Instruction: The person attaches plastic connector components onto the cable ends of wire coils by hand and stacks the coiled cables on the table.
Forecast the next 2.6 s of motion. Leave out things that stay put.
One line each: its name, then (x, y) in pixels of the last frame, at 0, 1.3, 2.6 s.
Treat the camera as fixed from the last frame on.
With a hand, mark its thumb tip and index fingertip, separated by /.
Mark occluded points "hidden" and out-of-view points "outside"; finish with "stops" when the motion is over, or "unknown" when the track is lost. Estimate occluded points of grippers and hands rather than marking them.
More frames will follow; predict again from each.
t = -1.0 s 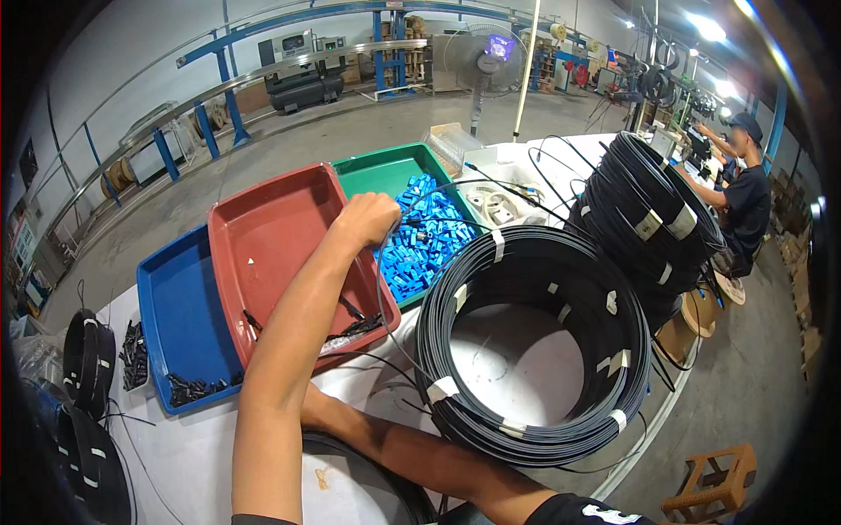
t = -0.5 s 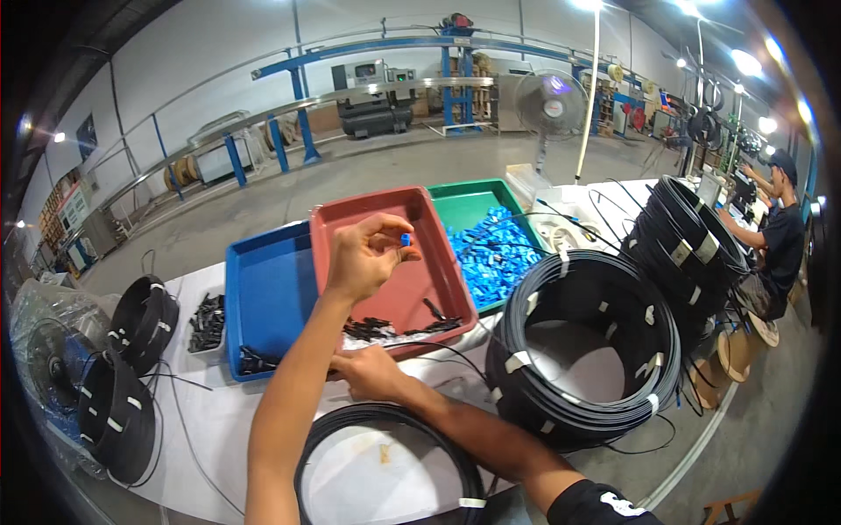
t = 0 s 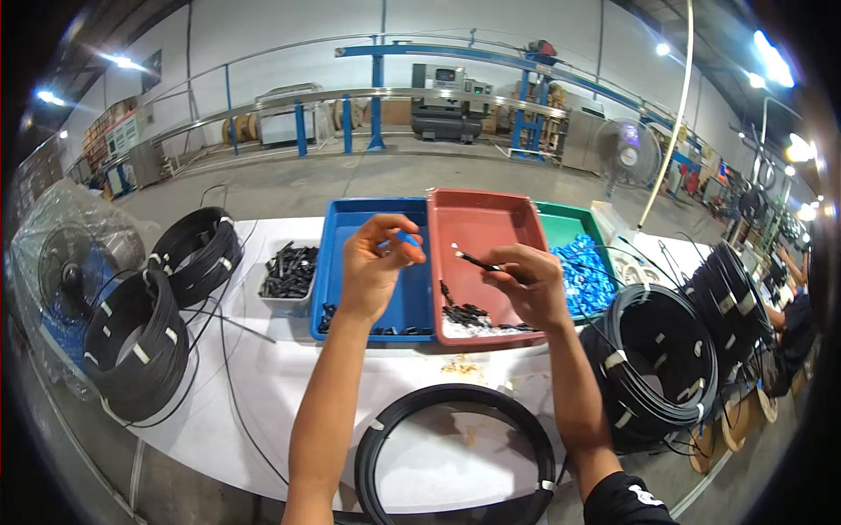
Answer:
small blue plastic connector housing: (409, 239) (439, 266) (446, 270)
black cable end with connector: (478, 262) (464, 276) (478, 277)
left hand: (420, 250)/(411, 228) (453, 276)/(435, 253) (452, 274)/(447, 261)
right hand: (482, 277)/(483, 259) (487, 291)/(477, 279) (501, 287)/(495, 275)

